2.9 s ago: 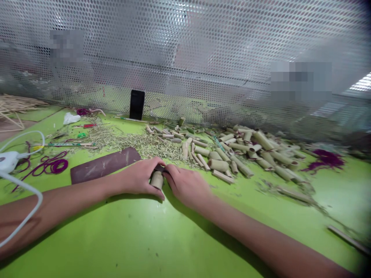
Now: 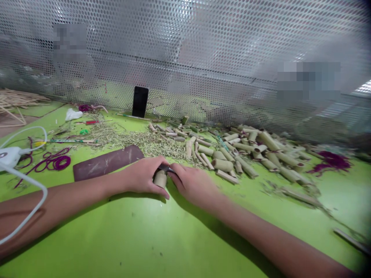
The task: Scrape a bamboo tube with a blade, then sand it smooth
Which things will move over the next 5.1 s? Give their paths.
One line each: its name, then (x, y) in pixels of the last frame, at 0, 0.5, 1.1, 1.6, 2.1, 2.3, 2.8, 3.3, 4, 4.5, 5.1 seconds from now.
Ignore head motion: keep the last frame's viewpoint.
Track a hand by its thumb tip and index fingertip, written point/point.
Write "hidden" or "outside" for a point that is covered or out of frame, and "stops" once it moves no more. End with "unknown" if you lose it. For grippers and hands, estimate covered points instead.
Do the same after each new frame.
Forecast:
small dark-handled blade: (169, 170) (169, 171) (173, 172) (171, 173) (181, 166) (171, 168) (167, 167) (167, 168) (170, 173) (169, 170) (171, 173)
left hand: (170, 200)/(169, 169) (169, 198)/(169, 170) (170, 202)/(175, 159) (169, 203)/(176, 158) (170, 195)/(172, 156) (170, 197)/(174, 158) (169, 196)/(171, 165) (168, 194)/(167, 167) (167, 197)/(170, 171) (169, 194)/(168, 169) (168, 197)/(171, 172)
right hand: (170, 171)/(170, 174) (171, 174)/(172, 178) (171, 176)/(169, 172) (171, 176)/(167, 175) (178, 169)/(177, 165) (174, 170)/(174, 175) (169, 171)/(169, 172) (169, 171)/(169, 172) (172, 177)/(171, 179) stops

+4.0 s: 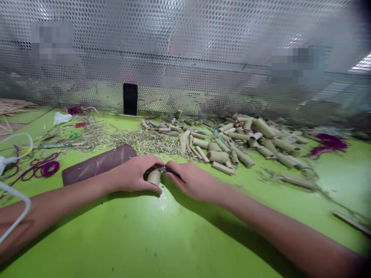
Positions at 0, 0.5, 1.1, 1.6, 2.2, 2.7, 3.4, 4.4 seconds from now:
small dark-handled blade: (165, 170) (164, 166) (166, 170) (162, 167) (167, 171) (167, 171) (184, 159) (164, 171)
left hand: (162, 194)/(165, 168) (165, 191)/(163, 166) (164, 194)/(165, 169) (164, 194)/(162, 167) (163, 195)/(167, 163) (164, 195)/(168, 152) (162, 194)/(165, 154) (165, 200)/(169, 163)
right hand: (166, 173)/(166, 175) (166, 170)/(167, 174) (166, 172)/(168, 176) (163, 171)/(164, 174) (168, 172)/(170, 178) (165, 173)/(162, 175) (173, 160)/(171, 162) (165, 171)/(165, 172)

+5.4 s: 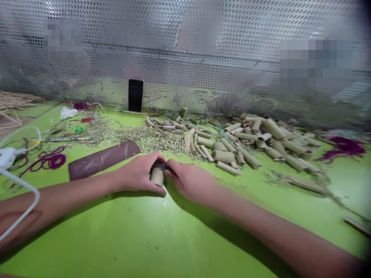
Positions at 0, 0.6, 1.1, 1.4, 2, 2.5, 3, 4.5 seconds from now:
small dark-handled blade: (165, 167) (172, 173) (169, 166) (168, 169) (168, 170) (169, 166) (170, 167) (168, 164)
right hand: (168, 170)/(168, 172) (172, 174)/(174, 180) (168, 167)/(170, 172) (170, 171)/(171, 174) (167, 173)/(166, 175) (171, 168)/(174, 171) (167, 167)/(168, 170) (169, 166)/(169, 169)

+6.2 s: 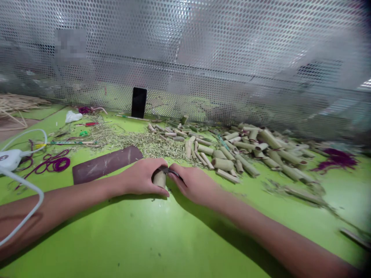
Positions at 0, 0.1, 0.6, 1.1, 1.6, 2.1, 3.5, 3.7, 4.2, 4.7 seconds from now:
small dark-handled blade: (170, 172) (169, 173) (174, 182) (171, 171) (169, 178) (170, 172) (170, 170) (170, 170) (172, 172) (174, 176)
left hand: (170, 197)/(167, 173) (169, 197)/(169, 173) (168, 199)/(172, 171) (170, 203)/(174, 165) (168, 198)/(163, 176) (172, 201)/(171, 170) (170, 203)/(170, 168) (170, 203)/(167, 170) (171, 202)/(166, 172) (170, 203)/(172, 172)
right hand: (170, 174)/(172, 179) (170, 176)/(171, 181) (174, 182)/(177, 190) (171, 173)/(170, 174) (169, 180)/(172, 186) (171, 173)/(172, 176) (171, 173)/(171, 176) (172, 173)/(172, 177) (170, 175)/(171, 179) (175, 178)/(175, 183)

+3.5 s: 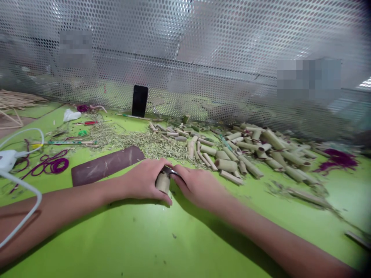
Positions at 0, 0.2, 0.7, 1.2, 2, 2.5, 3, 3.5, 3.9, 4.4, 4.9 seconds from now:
small dark-handled blade: (172, 171) (173, 171) (174, 173) (177, 177) (174, 180) (175, 178) (172, 179) (169, 184) (172, 186) (171, 175) (172, 175)
left hand: (173, 206)/(173, 169) (173, 205)/(170, 171) (174, 205)/(169, 173) (173, 206)/(175, 173) (175, 207)/(167, 180) (175, 206)/(172, 176) (170, 204)/(166, 179) (170, 204)/(169, 178) (169, 204)/(172, 169) (168, 206)/(174, 165) (168, 206)/(175, 165)
right hand: (174, 174)/(174, 177) (175, 175)/(174, 179) (173, 176)/(174, 180) (178, 179)/(178, 184) (174, 183)/(175, 186) (175, 180)/(175, 183) (173, 182)/(173, 185) (171, 187)/(171, 189) (172, 190)/(175, 194) (175, 181)/(175, 185) (173, 183)/(174, 187)

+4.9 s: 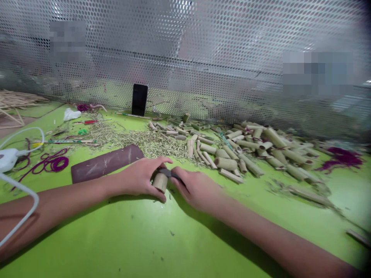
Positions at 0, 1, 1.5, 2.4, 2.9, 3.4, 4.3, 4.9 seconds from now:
small dark-handled blade: (170, 174) (168, 183) (169, 172) (172, 176) (171, 172) (173, 173) stops
left hand: (166, 205)/(174, 164) (167, 204)/(173, 165) (169, 206)/(175, 167) (166, 202)/(170, 173) (171, 203)/(175, 165) (173, 205)/(171, 172) (172, 205)/(176, 167) (171, 205)/(168, 172)
right hand: (172, 182)/(173, 186) (169, 185)/(172, 189) (171, 175)/(172, 176) (174, 180)/(175, 182) (174, 174)/(175, 179) (173, 175)/(175, 178) (175, 177)/(177, 181) (174, 177)/(177, 181)

